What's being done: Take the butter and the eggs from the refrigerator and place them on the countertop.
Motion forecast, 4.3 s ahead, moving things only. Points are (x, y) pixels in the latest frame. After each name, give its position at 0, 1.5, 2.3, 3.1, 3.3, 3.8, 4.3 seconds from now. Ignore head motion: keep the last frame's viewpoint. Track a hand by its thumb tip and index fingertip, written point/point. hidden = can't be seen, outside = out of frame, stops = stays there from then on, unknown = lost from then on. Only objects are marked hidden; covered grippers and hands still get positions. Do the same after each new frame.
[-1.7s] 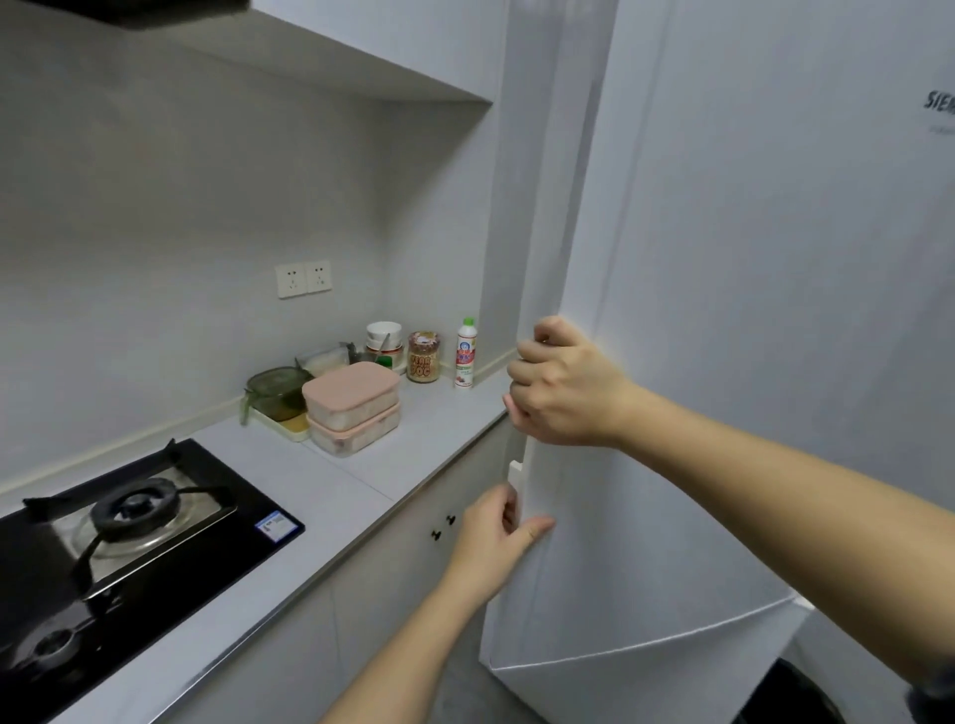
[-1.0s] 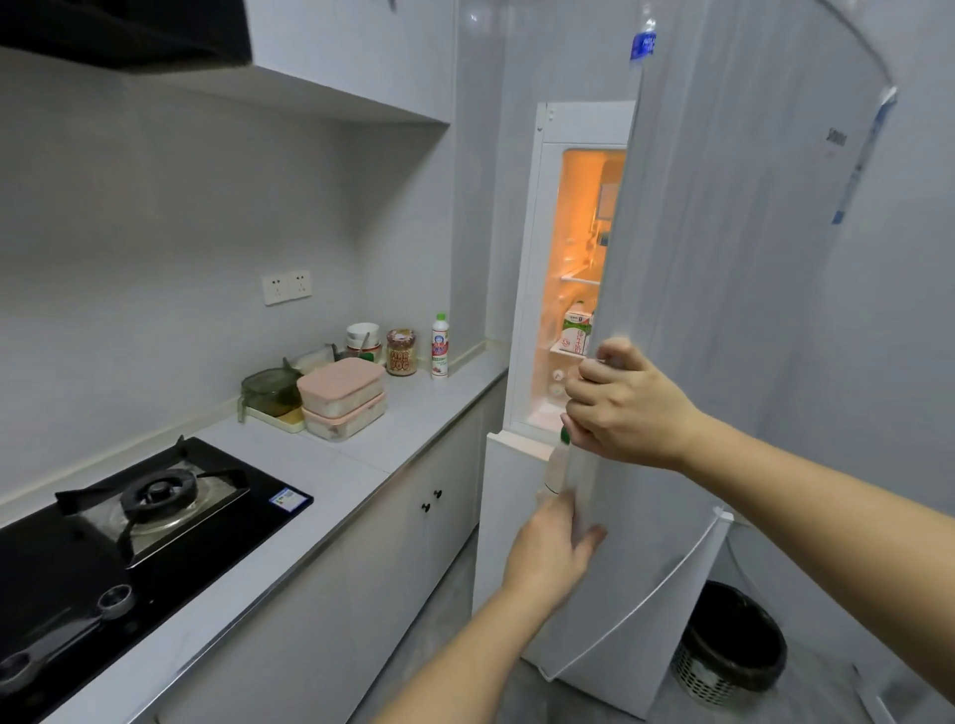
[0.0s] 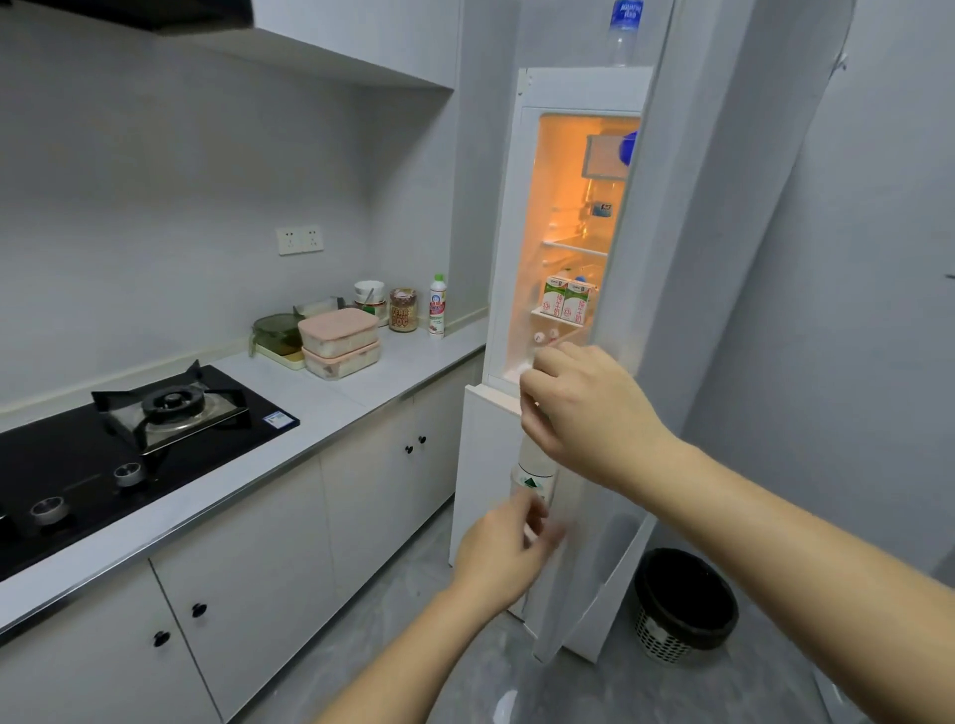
white refrigerator door: (679, 284) (700, 293) stops
left hand: (563, 519)/(545, 524) (442, 293)/(443, 296) (603, 256)/(605, 258) (612, 277)/(615, 278) (592, 297)/(602, 299) (592, 347)/(614, 357) (589, 354)/(611, 353)
right hand: (530, 389)/(551, 406) (479, 285)/(472, 283) (610, 248)/(607, 243) (618, 284)/(617, 277) (591, 307)/(596, 300) (577, 352)/(611, 346) (574, 357)/(591, 359)

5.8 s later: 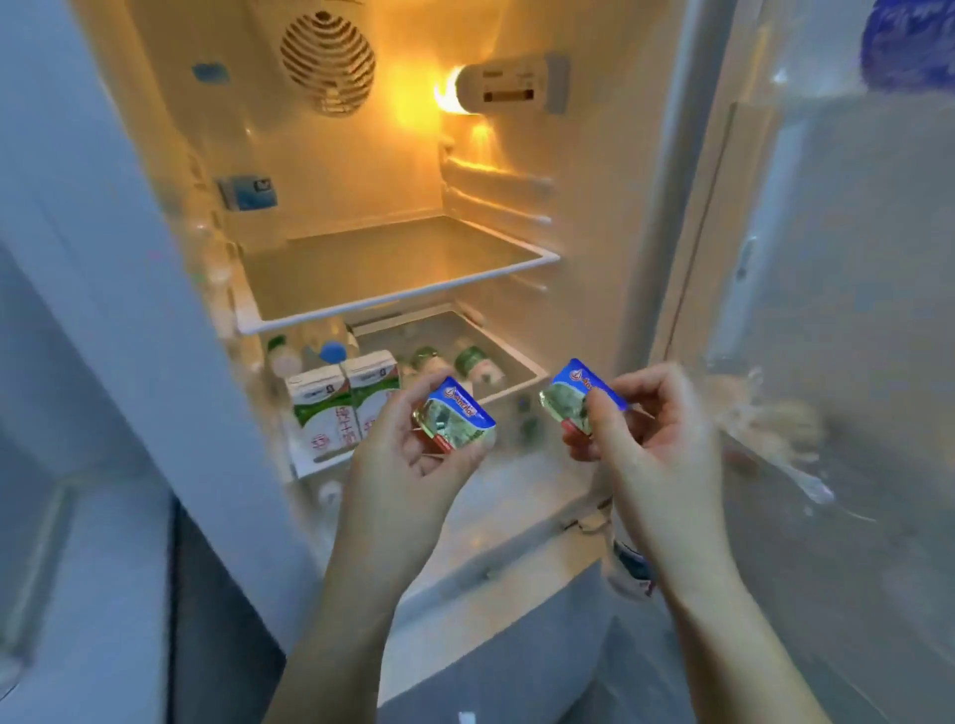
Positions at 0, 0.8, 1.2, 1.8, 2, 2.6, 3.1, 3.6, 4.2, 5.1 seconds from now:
right hand: (593, 395)/(607, 404) outside unknown

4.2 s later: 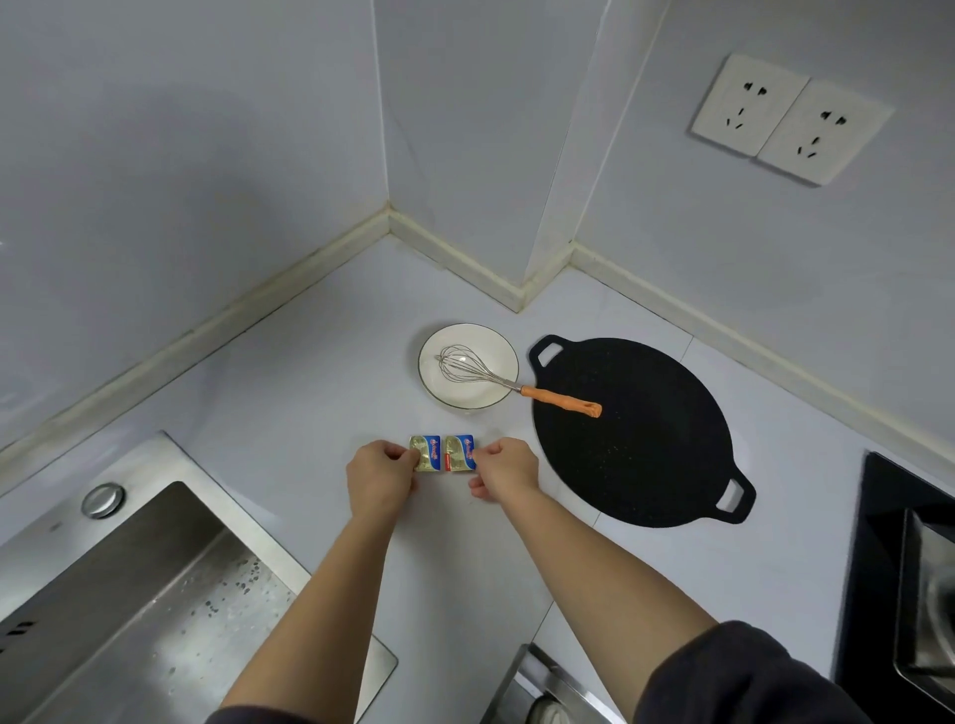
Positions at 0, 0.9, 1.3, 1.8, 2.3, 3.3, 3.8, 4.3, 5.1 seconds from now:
blue and gold butter packet: (427, 454) (496, 537) hidden hidden hidden hidden hidden hidden hidden
blue and gold butter packet: (460, 452) (531, 532) hidden hidden hidden hidden hidden hidden hidden
left hand: (409, 451)/(411, 458) (699, 592)/(698, 582) outside unknown
right hand: (479, 449)/(478, 457) (832, 633)/(809, 626) outside unknown

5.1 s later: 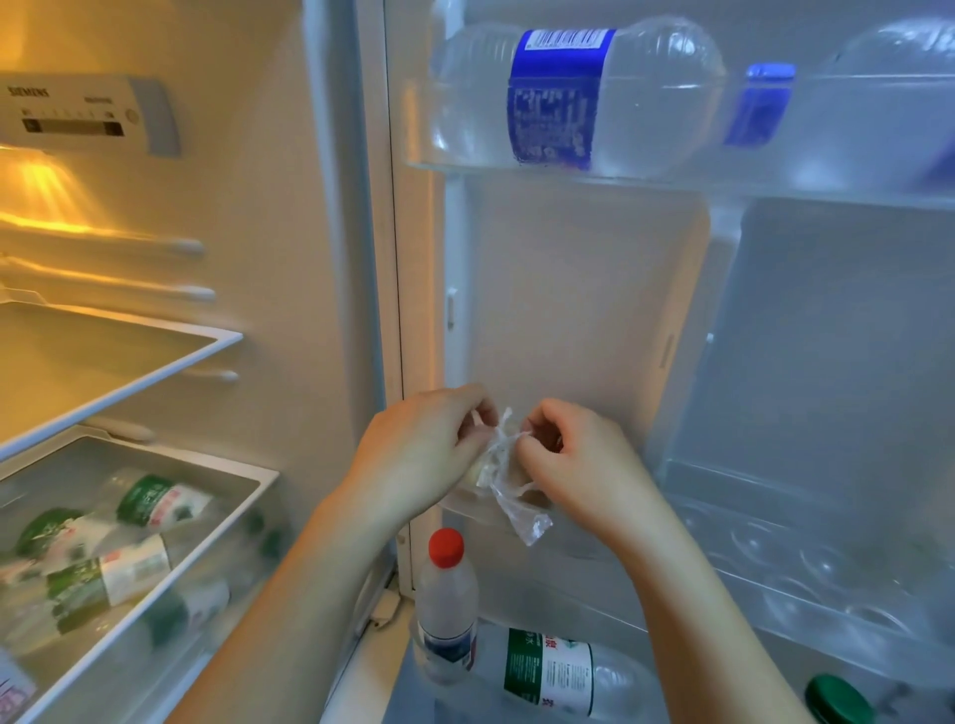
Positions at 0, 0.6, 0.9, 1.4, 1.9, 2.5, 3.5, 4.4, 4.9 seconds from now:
left hand: (484, 425)/(492, 426) (503, 433)/(499, 434) (470, 418)/(470, 424) (441, 416)/(472, 419) (369, 396)/(401, 369) (462, 446)/(476, 459) (488, 456)/(488, 426) (482, 468)/(489, 443) (477, 459)/(484, 439)
right hand: (526, 434)/(526, 447) (548, 424)/(542, 421) (566, 436)/(543, 449) (609, 460)/(583, 473) (625, 442)/(599, 479) (558, 449)/(521, 480) (518, 461)/(499, 447) (525, 495)/(491, 480) (556, 489)/(506, 472)

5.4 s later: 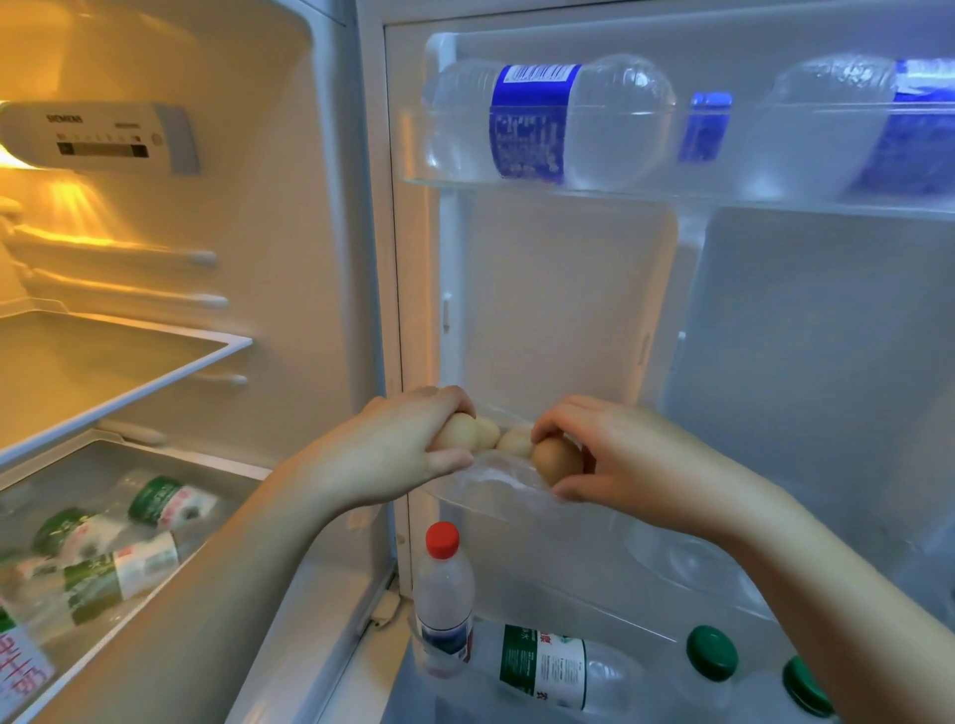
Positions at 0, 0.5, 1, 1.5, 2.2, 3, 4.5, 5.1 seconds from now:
pale egg: (455, 436) (446, 409) (356, 456) outside hidden hidden hidden hidden
brown egg: (557, 460) (567, 427) (519, 441) (480, 632) hidden hidden hidden hidden
left hand: (480, 450)/(477, 423) (476, 418)/(470, 385) (369, 425)/(382, 417) outside unknown
right hand: (544, 487)/(524, 438) (539, 454)/(552, 405) (513, 419)/(491, 417) (443, 545)/(429, 559) unknown

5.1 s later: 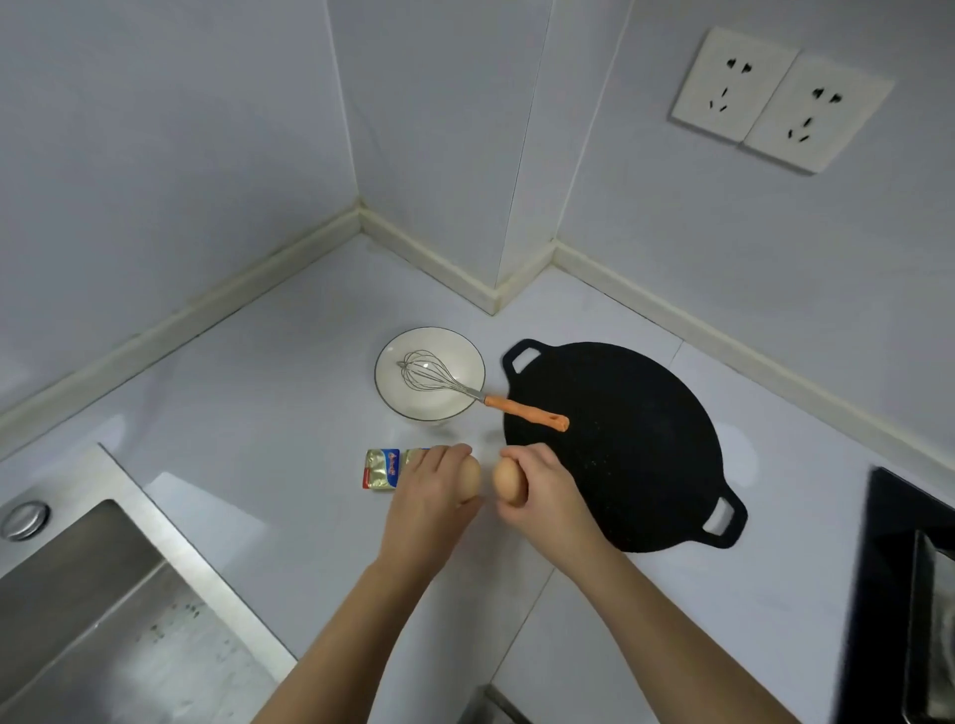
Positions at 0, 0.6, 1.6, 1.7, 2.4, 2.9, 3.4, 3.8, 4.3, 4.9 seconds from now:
pale egg: (467, 478) (460, 459) (456, 453) (457, 454) (457, 454) hidden hidden hidden hidden hidden
brown egg: (509, 479) (496, 455) (494, 446) (494, 446) (494, 446) hidden hidden hidden hidden hidden
left hand: (471, 514)/(468, 469) (460, 482)/(450, 445) (459, 471)/(437, 448) (460, 480)/(431, 452) outside unknown
right hand: (495, 496)/(499, 446) (485, 473)/(484, 424) (511, 482)/(518, 421) (524, 494)/(532, 432) outside unknown

